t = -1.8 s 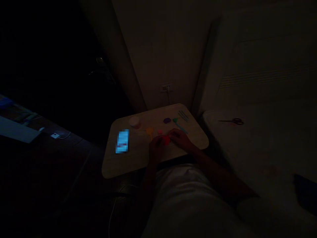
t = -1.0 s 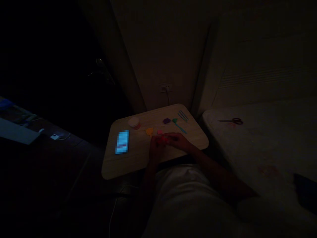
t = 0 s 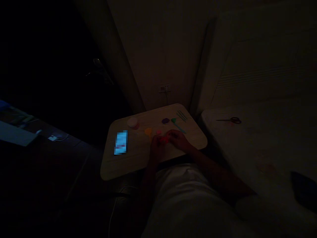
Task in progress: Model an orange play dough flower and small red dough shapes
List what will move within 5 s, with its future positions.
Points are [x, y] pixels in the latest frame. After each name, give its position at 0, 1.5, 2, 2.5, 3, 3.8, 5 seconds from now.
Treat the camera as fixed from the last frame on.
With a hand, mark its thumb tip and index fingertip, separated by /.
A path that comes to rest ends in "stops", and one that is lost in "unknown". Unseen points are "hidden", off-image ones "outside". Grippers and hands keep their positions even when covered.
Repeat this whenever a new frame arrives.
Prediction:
right hand: [167, 137]/[167, 137] [174, 127]/[173, 132] [170, 131]/[169, 130] stops

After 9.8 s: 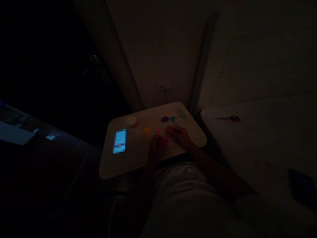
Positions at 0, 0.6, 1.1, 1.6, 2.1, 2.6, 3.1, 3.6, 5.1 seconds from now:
red play dough lump: [165, 141] [165, 141] [163, 141] [165, 150] [167, 152] [167, 151] [167, 150] [167, 149] [165, 144]
left hand: [164, 141]/[163, 140] [164, 141]/[163, 140] [162, 140]/[160, 140] [164, 147]/[163, 147] [168, 149]/[167, 149] [168, 148]/[168, 149] [168, 148]/[168, 148] [169, 146]/[167, 148] [165, 143]/[163, 143]
right hand: [169, 132]/[167, 129] [171, 129]/[168, 129] [173, 137]/[166, 132] [169, 146]/[164, 136] [171, 150]/[172, 137] [169, 142]/[169, 130] [171, 148]/[166, 136] [173, 145]/[172, 132] [170, 144]/[167, 133]

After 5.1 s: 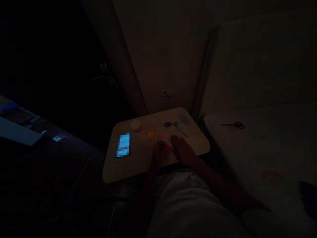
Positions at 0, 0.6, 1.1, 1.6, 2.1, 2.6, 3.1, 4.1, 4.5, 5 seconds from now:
small pink dough disc: [161, 136] [161, 136] [161, 136] [162, 134] [163, 141] [165, 142] [168, 142] [167, 141] [167, 140] [170, 137]
left hand: [168, 148]/[166, 148] [164, 146]/[163, 146] [165, 144]/[162, 151] [162, 142]/[162, 146] [164, 140]/[164, 144] [165, 141]/[164, 146] [168, 142]/[168, 145] [168, 141]/[169, 144] stops
right hand: [173, 149]/[170, 138] [175, 143]/[172, 143] [168, 130]/[166, 132] [162, 136]/[162, 133] [165, 143]/[163, 136] [172, 131]/[170, 136] [168, 139]/[166, 136] [169, 136]/[165, 135] [168, 140]/[166, 135] [171, 136]/[167, 133]

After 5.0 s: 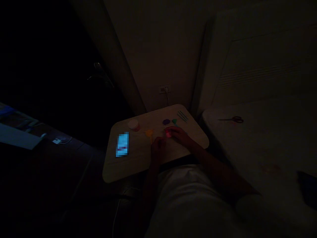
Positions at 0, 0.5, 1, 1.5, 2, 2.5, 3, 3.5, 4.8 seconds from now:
left hand: [165, 140]/[165, 142] [165, 141]/[166, 144] [163, 142]/[161, 138] [165, 141]/[164, 138] [163, 138]/[162, 135] [158, 137]/[159, 138] [161, 139]/[161, 140] [161, 139]/[160, 141] [168, 143]/[168, 143]
right hand: [169, 134]/[165, 130] [168, 131]/[165, 127] [165, 131]/[166, 132] [169, 129]/[168, 131] [163, 136]/[164, 137] [162, 142]/[160, 137] [162, 141]/[162, 141] [169, 133]/[169, 136] [168, 137]/[167, 139]

